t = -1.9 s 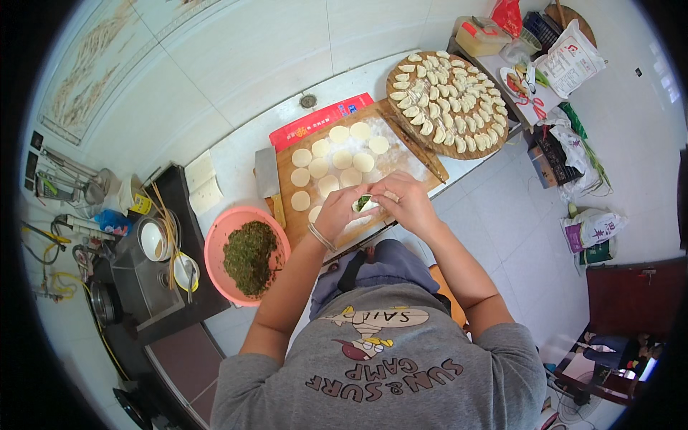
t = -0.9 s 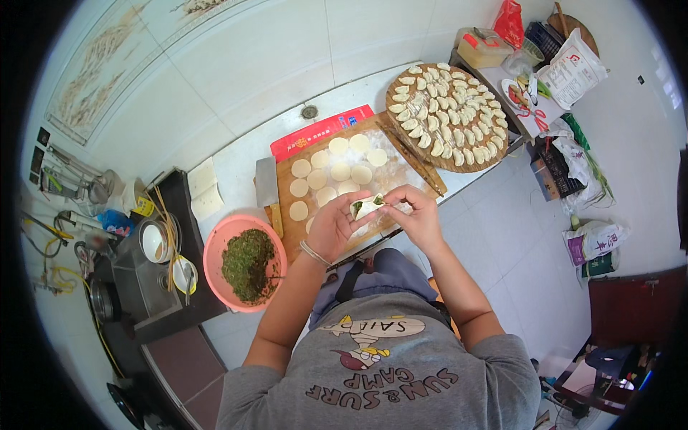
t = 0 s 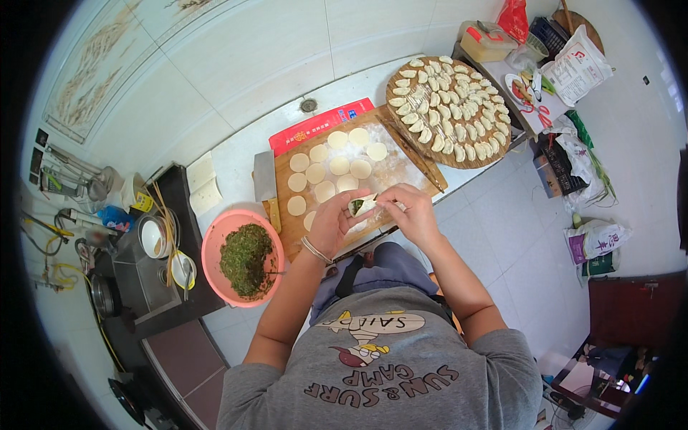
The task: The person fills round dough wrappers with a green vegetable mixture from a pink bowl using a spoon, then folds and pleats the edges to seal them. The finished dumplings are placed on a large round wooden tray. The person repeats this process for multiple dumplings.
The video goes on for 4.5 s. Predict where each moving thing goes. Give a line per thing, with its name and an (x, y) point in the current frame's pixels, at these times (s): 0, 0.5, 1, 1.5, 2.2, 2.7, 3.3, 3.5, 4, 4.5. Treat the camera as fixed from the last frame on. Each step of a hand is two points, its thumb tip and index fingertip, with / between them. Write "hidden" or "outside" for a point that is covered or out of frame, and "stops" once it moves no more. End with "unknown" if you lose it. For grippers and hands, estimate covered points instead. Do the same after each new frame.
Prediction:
left hand: (345, 194)/(367, 192) (344, 190)/(365, 188) (341, 188)/(362, 186) (344, 189)/(364, 189) (355, 189)/(370, 191) (359, 189)/(373, 190) (350, 181)/(379, 181) (352, 184)/(382, 184) (353, 186)/(382, 189) (355, 191)/(381, 188)
right hand: (382, 204)/(384, 199) (377, 197)/(380, 195) (375, 198)/(376, 191) (376, 198)/(376, 193) (376, 202)/(373, 197) (374, 210)/(374, 205) (381, 193)/(380, 184) (381, 197)/(378, 187) (378, 203)/(378, 195) (378, 204)/(377, 196)

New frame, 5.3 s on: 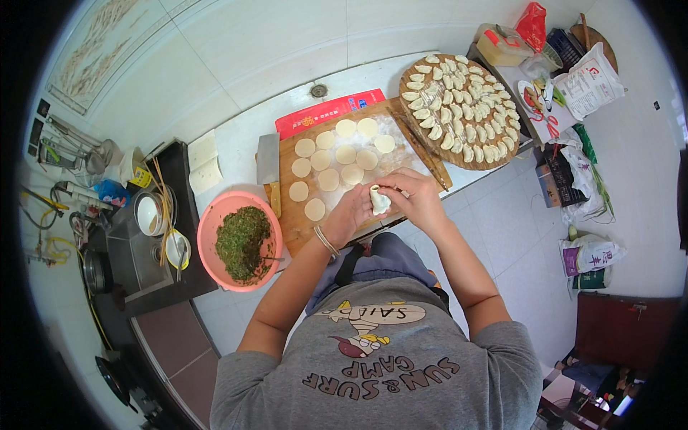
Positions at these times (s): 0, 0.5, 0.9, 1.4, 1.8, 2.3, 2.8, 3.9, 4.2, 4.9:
dumpling with green filling: (380, 200) (380, 201) (378, 204) (378, 208) (375, 196) (369, 200) (364, 204) (350, 182) (353, 178) (345, 180)
left hand: (357, 182)/(386, 183) (360, 181)/(388, 187) (354, 180)/(384, 189) (356, 177)/(389, 195) (352, 173)/(381, 179) (345, 173)/(379, 183) (340, 175)/(375, 184) (317, 165)/(356, 164) (319, 165)/(357, 163) (312, 166)/(348, 164)
right hand: (385, 192)/(383, 186) (383, 193)/(382, 188) (380, 192)/(385, 188) (381, 196)/(385, 193) (378, 185)/(382, 184) (372, 186)/(372, 183) (373, 193)/(366, 185) (371, 198)/(366, 190) (369, 198)/(369, 194) (371, 194)/(369, 186)

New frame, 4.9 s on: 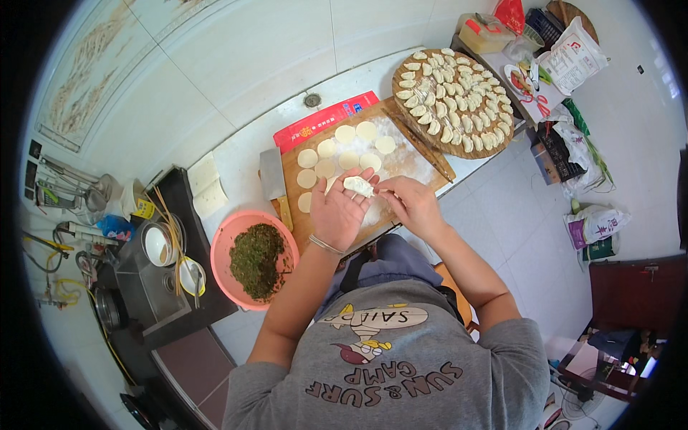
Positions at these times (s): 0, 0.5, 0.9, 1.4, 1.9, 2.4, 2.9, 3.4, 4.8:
dumpling with green filling: (359, 186) (362, 188) (359, 188) (366, 191) (370, 191) (376, 196) (374, 200) (376, 199) (376, 206)
left hand: (324, 176)/(359, 169) (331, 177)/(365, 171) (330, 176)/(362, 172) (340, 177)/(372, 174) (344, 178)/(374, 175) (359, 184)/(381, 179) (351, 181)/(380, 184) (356, 180)/(384, 182) (362, 180)/(393, 190)

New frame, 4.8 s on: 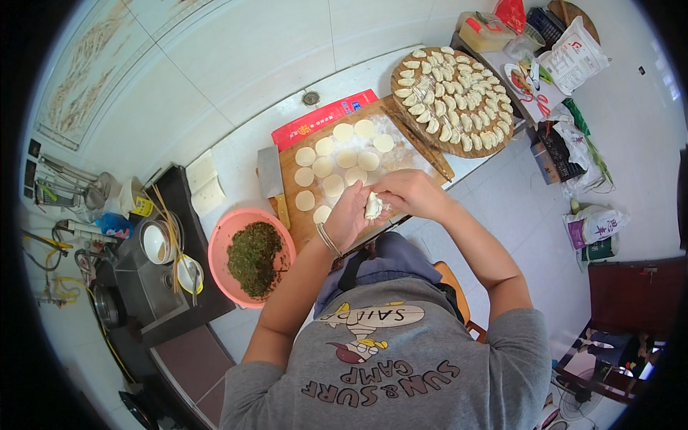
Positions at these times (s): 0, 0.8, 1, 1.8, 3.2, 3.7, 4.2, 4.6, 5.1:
dumpling with green filling: (373, 205) (373, 216) (369, 218) (414, 188) (421, 109) (421, 106) (421, 103) (421, 103) hidden
round dough wrapper: (321, 216) (321, 216) (321, 216) (321, 216) (321, 216) (321, 216) (321, 216) (329, 217) (313, 233)
left hand: (358, 179)/(390, 189) (359, 184)/(388, 199) (351, 186)/(381, 198) (395, 160)/(397, 165) (408, 91)/(401, 84) (400, 127)/(393, 118) (323, 221)/(309, 217) (326, 218)/(320, 218) (317, 235)/(316, 225)
right hand: (386, 197)/(381, 192) (386, 210)/(381, 201) (372, 215)/(373, 202) (419, 181)/(423, 170) (431, 92)/(434, 91) (422, 89)/(426, 91) (399, 137)/(402, 135) (383, 204)/(387, 201) (349, 238)/(352, 234)

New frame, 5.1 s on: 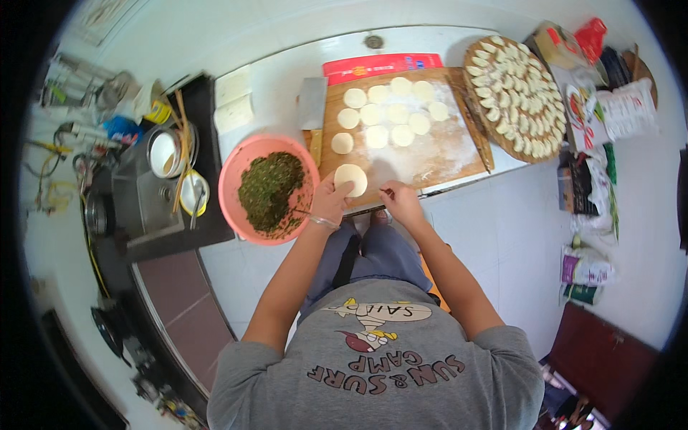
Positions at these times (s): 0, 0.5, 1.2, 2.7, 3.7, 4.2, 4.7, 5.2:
round dough wrapper: (350, 181) (255, 225) (235, 236) (230, 229) (242, 218) (247, 220) (253, 223) (259, 219)
metal spoon: (303, 212) (299, 212) (282, 217) (282, 225) (282, 216) (276, 223) (291, 224) (296, 221)
left hand: (351, 183)/(352, 173) (261, 225)/(264, 213) (241, 232)/(246, 218) (236, 227)/(242, 211) (236, 204)/(252, 196) (238, 197)/(266, 194) (246, 198)/(275, 199) (252, 194)/(277, 194)
right hand: (380, 195)/(384, 191) (319, 213)/(328, 201) (302, 215)/(303, 214) (301, 233)/(300, 230) (312, 218)/(310, 219) (310, 227)/(304, 220) (320, 229)/(314, 224) (326, 226)/(322, 223)

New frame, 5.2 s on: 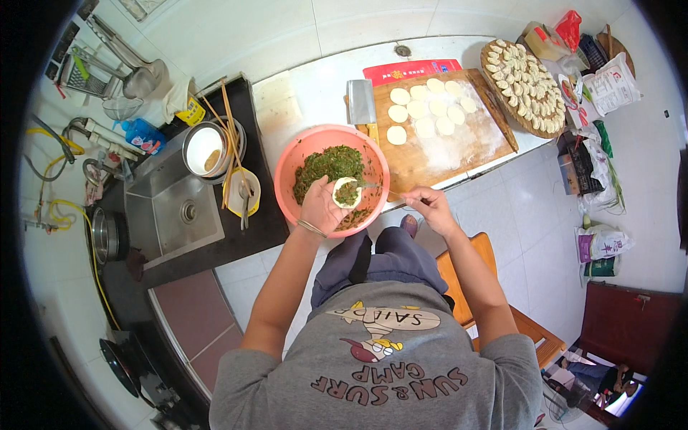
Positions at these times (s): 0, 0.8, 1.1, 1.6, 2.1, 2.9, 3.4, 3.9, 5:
round dough wrapper: (347, 193) (351, 195) (342, 194) (349, 192) (382, 186) (399, 177) (401, 177) (411, 169) (417, 172)
metal spoon: (387, 191) (378, 196) (383, 184) (373, 200) hidden hidden hidden hidden hidden
left hand: (327, 176)/(352, 176) (330, 177)/(356, 178) (322, 178)/(347, 177) (327, 177)/(354, 176) (360, 166)/(388, 170) (390, 158)/(406, 162) (398, 156)/(410, 163) (392, 151)/(412, 158) (400, 154)/(421, 162)
right hand: (406, 202)/(402, 199) (405, 196)/(395, 190) (403, 194)/(398, 190) (382, 204)/(384, 199) (399, 204)/(398, 198) (415, 179)/(417, 177) (415, 174)/(420, 172) (437, 163)/(438, 156) (434, 178)/(436, 174)

